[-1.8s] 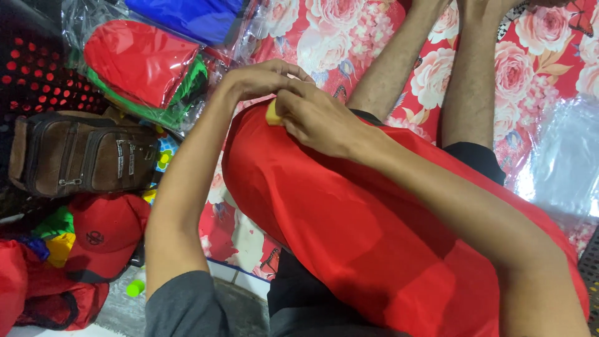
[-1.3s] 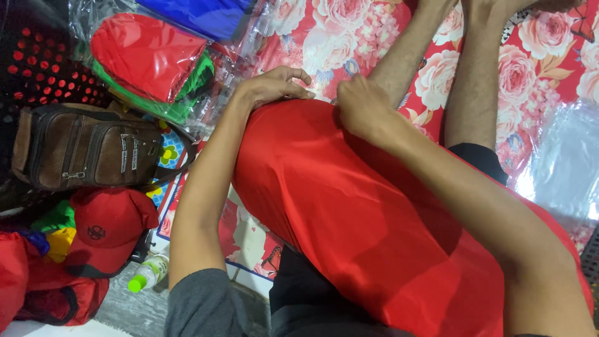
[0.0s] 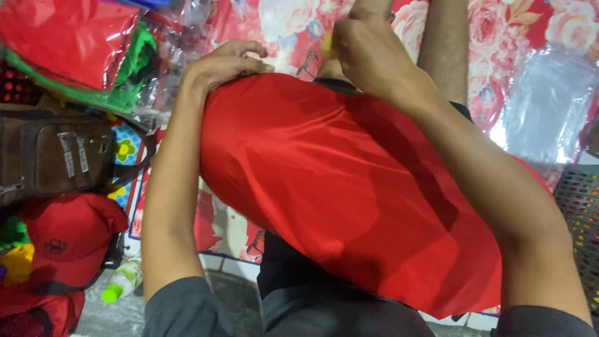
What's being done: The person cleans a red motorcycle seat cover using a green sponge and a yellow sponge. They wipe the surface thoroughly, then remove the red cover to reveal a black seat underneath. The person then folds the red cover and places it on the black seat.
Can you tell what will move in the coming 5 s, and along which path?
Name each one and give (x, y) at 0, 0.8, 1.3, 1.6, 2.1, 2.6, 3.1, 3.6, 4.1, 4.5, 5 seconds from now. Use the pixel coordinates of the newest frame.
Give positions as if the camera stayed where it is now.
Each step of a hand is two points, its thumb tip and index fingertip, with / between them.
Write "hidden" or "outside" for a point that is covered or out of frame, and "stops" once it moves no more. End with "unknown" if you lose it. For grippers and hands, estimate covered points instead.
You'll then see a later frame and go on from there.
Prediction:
red seat cover: (360, 187) (377, 192) (389, 201) (389, 193) (393, 193) (406, 193) (407, 201) (405, 201) (399, 191) (378, 183) (371, 202)
yellow sponge: (328, 44) (484, 113) (402, 141) (424, 119) (465, 137) (502, 154) (456, 200) (462, 195) (466, 182) (470, 177) (362, 113)
left hand: (267, 69)/(269, 61) (285, 73)/(282, 70) (344, 92)/(335, 90) (345, 84)/(338, 87) (349, 92)/(347, 87) (408, 143)/(421, 113) (405, 131)/(407, 119) (390, 148)/(395, 137) (430, 114)/(410, 117) (424, 78)/(401, 98) (414, 78)/(389, 100)
right hand: (346, 49)/(339, 45) (492, 131)/(500, 118) (413, 157)/(412, 141) (434, 137)/(427, 124) (475, 151)/(468, 143) (493, 165)/(512, 131) (451, 200)/(453, 195) (445, 193)/(451, 185) (441, 180)/(467, 164) (459, 192)/(486, 169) (370, 129)/(370, 116)

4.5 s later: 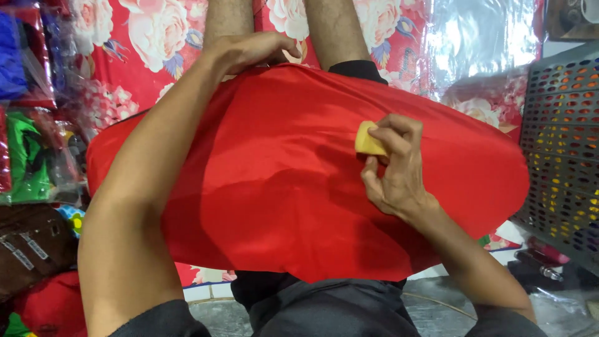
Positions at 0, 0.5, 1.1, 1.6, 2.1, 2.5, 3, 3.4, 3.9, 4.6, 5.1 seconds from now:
red seat cover: (304, 173) (310, 191) (304, 177) (303, 175) (303, 177) (304, 175) (307, 178) (314, 186) (324, 179) (320, 166) (321, 177)
yellow sponge: (371, 139) (225, 127) (364, 57) (387, 77) (407, 95) (407, 84) (488, 112) (424, 86) (511, 123) (567, 187) (564, 220)
left hand: (295, 48)/(289, 77) (293, 50)/(283, 82) (289, 73)/(286, 87) (293, 65)/(292, 79) (306, 81)/(293, 87) (302, 73)/(300, 80) (305, 81)/(295, 93) (300, 87)/(300, 86) (307, 77)/(291, 91) (279, 50)/(274, 69) (273, 104)/(268, 54)
right hand: (372, 157)/(376, 129) (245, 137)/(233, 126) (380, 63)/(372, 55) (437, 104)/(441, 102) (421, 106)/(416, 98) (429, 95)/(419, 78) (504, 113)/(499, 102) (438, 95)/(435, 76) (535, 135)/(520, 119) (558, 204)/(580, 186) (556, 231)/(575, 220)

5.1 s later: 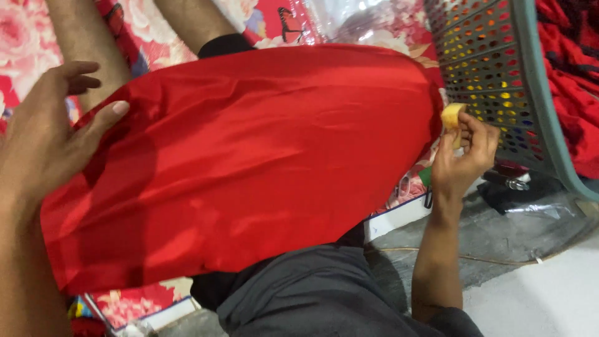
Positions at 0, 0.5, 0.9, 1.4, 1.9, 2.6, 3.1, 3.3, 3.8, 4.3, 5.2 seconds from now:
red seat cover: (243, 164) (243, 164) (228, 152) (220, 138) (216, 168) (228, 139) (233, 136) (232, 136) (202, 151) (223, 150) (219, 152)
yellow sponge: (453, 117) (398, 119) (339, 181) (447, 136) (422, 172) (404, 172) (398, 177) (393, 175) (411, 149) (263, 183) (215, 192)
left hand: (118, 111)/(87, 68) (80, 277)/(52, 290) (129, 289)/(158, 292) (231, 248)/(242, 248) (228, 279)/(239, 266) (241, 270)/(259, 250) (242, 267)/(239, 270) (244, 263)/(237, 280) (232, 278)/(245, 251) (207, 266)/(233, 243) (164, 275)/(205, 241)
right hand: (452, 131)/(459, 114) (403, 146)/(394, 126) (347, 188)/(344, 183) (442, 147)/(466, 132) (425, 148)/(419, 155) (412, 157)/(403, 149) (404, 158)/(399, 172) (400, 155)/(393, 165) (414, 154)/(418, 137) (272, 190)/(270, 181) (219, 195)/(223, 184)

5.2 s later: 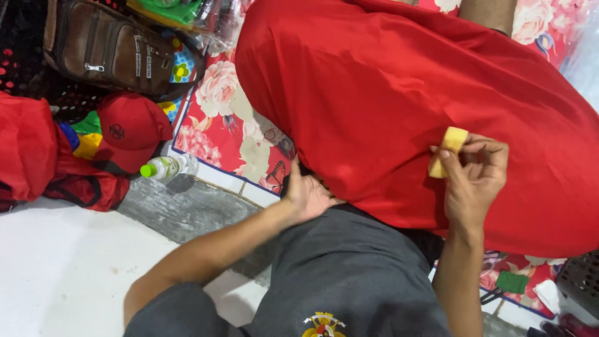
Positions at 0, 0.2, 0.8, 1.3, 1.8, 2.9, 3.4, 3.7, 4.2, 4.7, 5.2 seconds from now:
red seat cover: (412, 122) (414, 115) (415, 112) (408, 116) (391, 107) (423, 120) (436, 106) (452, 112) (454, 121) (447, 120) (448, 112)
yellow sponge: (449, 148) (401, 132) (333, 152) (242, 73) (284, 159) (553, 166) (550, 269) hidden hidden hidden (508, 255)
left hand: (298, 154)/(341, 164) (301, 148)/(340, 158) (315, 156)/(343, 166) (339, 200)/(347, 201) (343, 203)/(361, 190) (338, 207)/(380, 192) (366, 155)/(381, 163) (367, 153)/(377, 156) (364, 156)/(374, 167) (361, 164)/(370, 166) (363, 161)/(372, 163)
right hand: (445, 152)/(472, 150) (401, 141)/(412, 134) (336, 156)/(338, 161) (252, 78)/(248, 70) (305, 155)/(296, 157) (555, 191)/(573, 183) (535, 272)/(554, 270) (507, 252)/(523, 250) (554, 262)/(557, 247) outside/(581, 266) outside

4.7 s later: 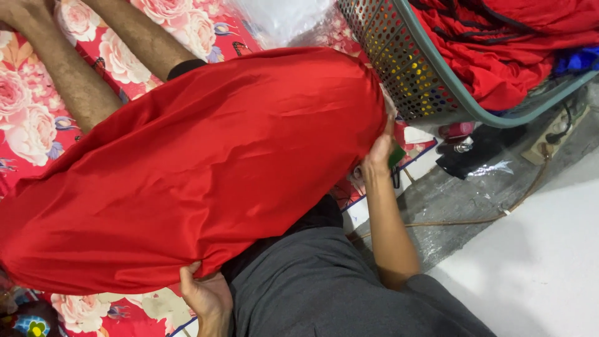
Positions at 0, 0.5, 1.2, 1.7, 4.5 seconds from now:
red seat cover: (197, 173) (182, 177) (141, 205) (150, 231) (142, 169)
left hand: (195, 265)/(200, 258) (192, 262)/(199, 254) (143, 293)/(148, 283) outside/(95, 327) outside
right hand: (392, 116)/(380, 112) (356, 45)/(370, 64) (267, 32)/(253, 27) (250, 150)/(239, 132) unknown

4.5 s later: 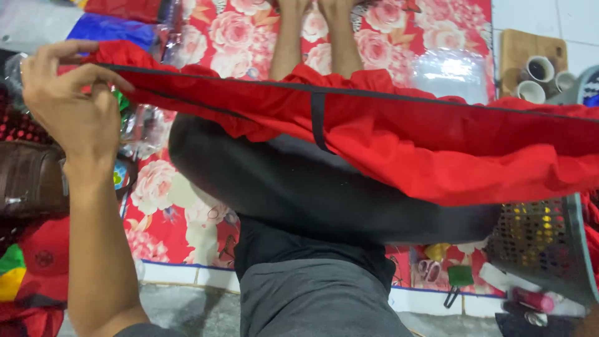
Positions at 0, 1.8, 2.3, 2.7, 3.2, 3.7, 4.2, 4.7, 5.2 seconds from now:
red seat cover: (346, 126) (316, 152) (323, 131) (329, 113) (338, 87) (338, 92) (342, 86) (343, 108) (336, 130)
left hand: (102, 80)/(119, 77) (55, 88)/(76, 92) unknown

